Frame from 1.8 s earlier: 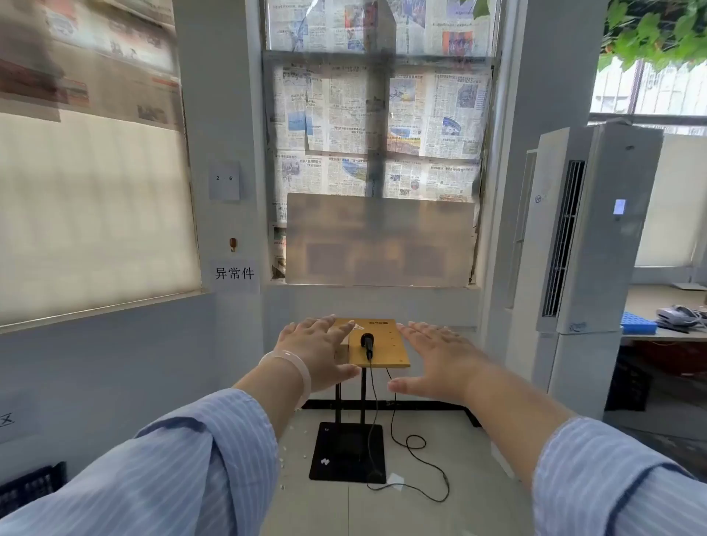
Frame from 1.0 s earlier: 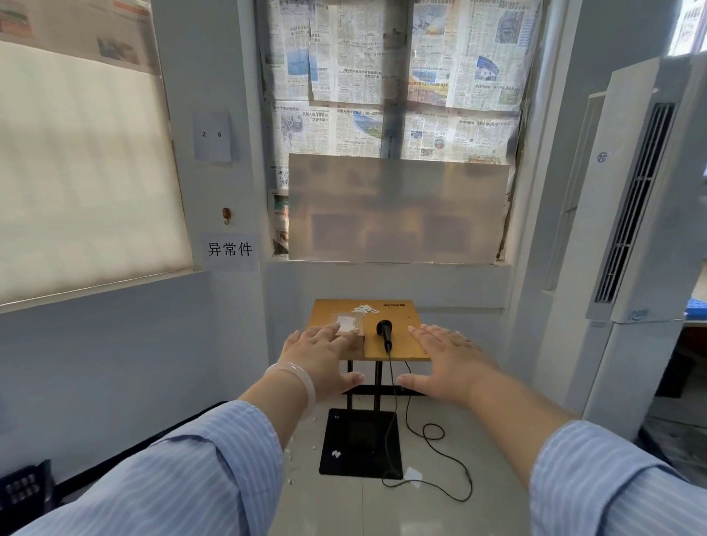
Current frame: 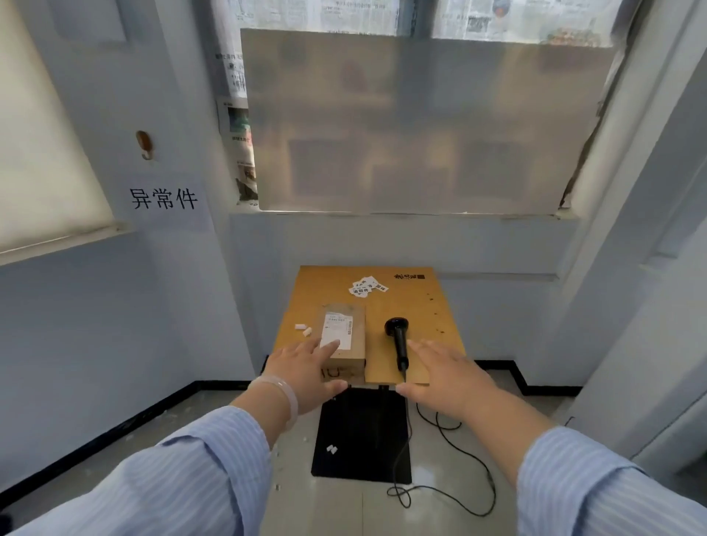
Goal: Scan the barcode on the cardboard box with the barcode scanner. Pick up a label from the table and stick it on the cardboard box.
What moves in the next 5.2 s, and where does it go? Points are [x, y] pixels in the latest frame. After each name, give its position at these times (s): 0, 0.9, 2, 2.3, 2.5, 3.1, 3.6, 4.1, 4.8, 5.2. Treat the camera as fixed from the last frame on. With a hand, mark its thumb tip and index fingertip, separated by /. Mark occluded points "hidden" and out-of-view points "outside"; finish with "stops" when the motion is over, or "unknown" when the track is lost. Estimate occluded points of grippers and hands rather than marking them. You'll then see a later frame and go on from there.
cardboard box: [341, 337] [345, 328] [361, 290] [363, 284] [364, 286] [365, 292] [366, 309] [365, 325] stops
black barcode scanner: [399, 340] [399, 340] [394, 287] [385, 275] [386, 274] [389, 279] [405, 307] [409, 339] [408, 345] [408, 345]
left hand: [348, 377]/[339, 334] [339, 346]/[332, 321] [355, 307]/[346, 283] [360, 302]/[350, 276] [360, 304]/[351, 278] [361, 309]/[353, 282] [359, 320]/[352, 297] [360, 334]/[349, 312] [348, 298]/[334, 286] [346, 283]/[347, 283]
right hand: [395, 385]/[408, 335] [380, 335]/[396, 319] [385, 276]/[396, 261] [376, 266]/[388, 248] [377, 265]/[389, 248] [380, 267]/[391, 252] [396, 290]/[409, 278] [398, 320]/[413, 310] [401, 307]/[414, 305] [380, 286]/[378, 284]

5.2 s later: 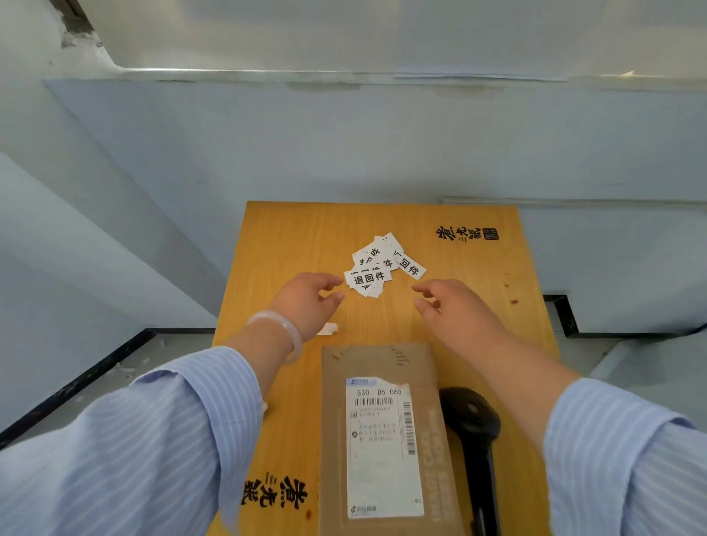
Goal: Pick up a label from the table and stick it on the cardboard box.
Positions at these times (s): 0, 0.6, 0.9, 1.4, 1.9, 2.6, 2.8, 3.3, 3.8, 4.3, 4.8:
white label with black characters: [368, 277] [372, 280] [371, 289] [367, 281] [391, 286] [450, 379] [456, 395] [466, 412] [473, 430] [451, 437] [446, 450]
left hand: [340, 289]/[341, 278] [359, 288]/[352, 279] [352, 277]/[354, 278] [351, 260]/[350, 265] [366, 275]/[368, 257] [381, 373]/[394, 371] [389, 390]/[401, 386] [396, 411]/[407, 407] [422, 434]/[426, 439] [451, 445]/[439, 451] [428, 440]/[445, 453]
right hand: [418, 298]/[412, 283] [389, 282]/[384, 265] [390, 281]/[389, 261] [381, 281]/[385, 266] [421, 276]/[415, 270] [509, 356]/[485, 345] [522, 368]/[494, 359] [531, 389]/[505, 377] [533, 400]/[506, 379] [471, 437]/[469, 428] [464, 451]/[444, 409]

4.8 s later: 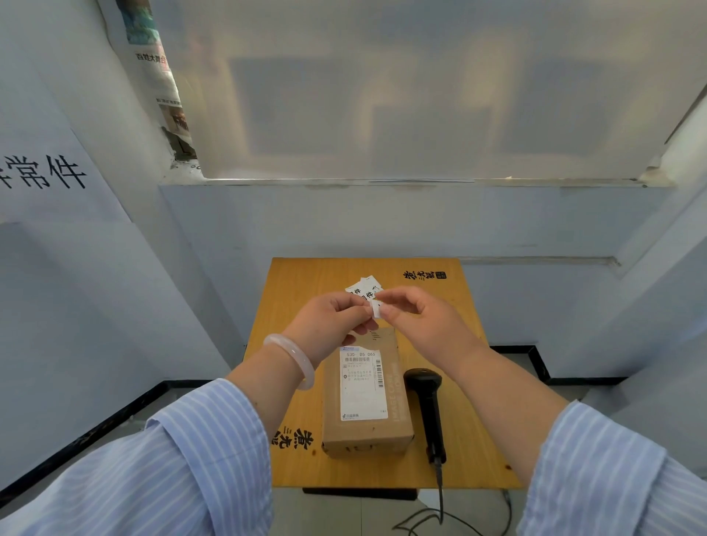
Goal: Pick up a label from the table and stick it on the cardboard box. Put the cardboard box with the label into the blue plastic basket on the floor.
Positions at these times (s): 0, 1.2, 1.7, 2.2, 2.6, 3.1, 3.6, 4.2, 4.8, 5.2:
cardboard box: [367, 389] [367, 389] [367, 389] [367, 389] [367, 389] [367, 389] [367, 389] [366, 388] [366, 351] [389, 242]
white label with black characters: [376, 308] [378, 320] [368, 336] [359, 332] [361, 328] [364, 334] [362, 340] [362, 336] [366, 299] [393, 174]
white label backing paper: hidden [341, 327] [300, 393] stops
left hand: [369, 307]/[376, 313] [322, 322]/[326, 330] [290, 350]/[280, 356] [351, 330]/[357, 334] [346, 327]/[353, 326] [348, 329]/[350, 322] [348, 333]/[337, 318] [346, 362]/[335, 331] [365, 376]/[345, 316] [388, 274]/[362, 199]
right hand: [381, 305]/[375, 294] [397, 311]/[395, 316] [381, 327]/[381, 330] [358, 330]/[358, 332] [377, 322]/[383, 313] [379, 328]/[382, 331] [378, 336]/[390, 341] [376, 366]/[384, 342] [370, 367]/[385, 314] [396, 266]/[419, 199]

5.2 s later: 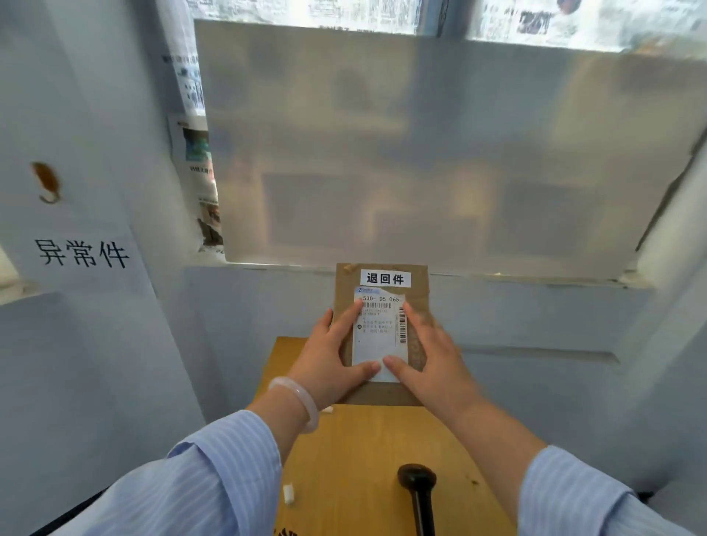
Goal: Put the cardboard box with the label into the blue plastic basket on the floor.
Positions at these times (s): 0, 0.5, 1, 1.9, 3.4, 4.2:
cardboard box: [381, 334] [374, 329] [128, 413] hidden outside outside
white label with black characters: [386, 279] [375, 263] [125, 316] hidden outside outside
left hand: [379, 363]/[360, 297] [372, 358]/[348, 287] [150, 448]/[90, 359] unknown
right hand: [386, 357]/[406, 299] [378, 351]/[400, 285] [157, 435]/[173, 336] unknown

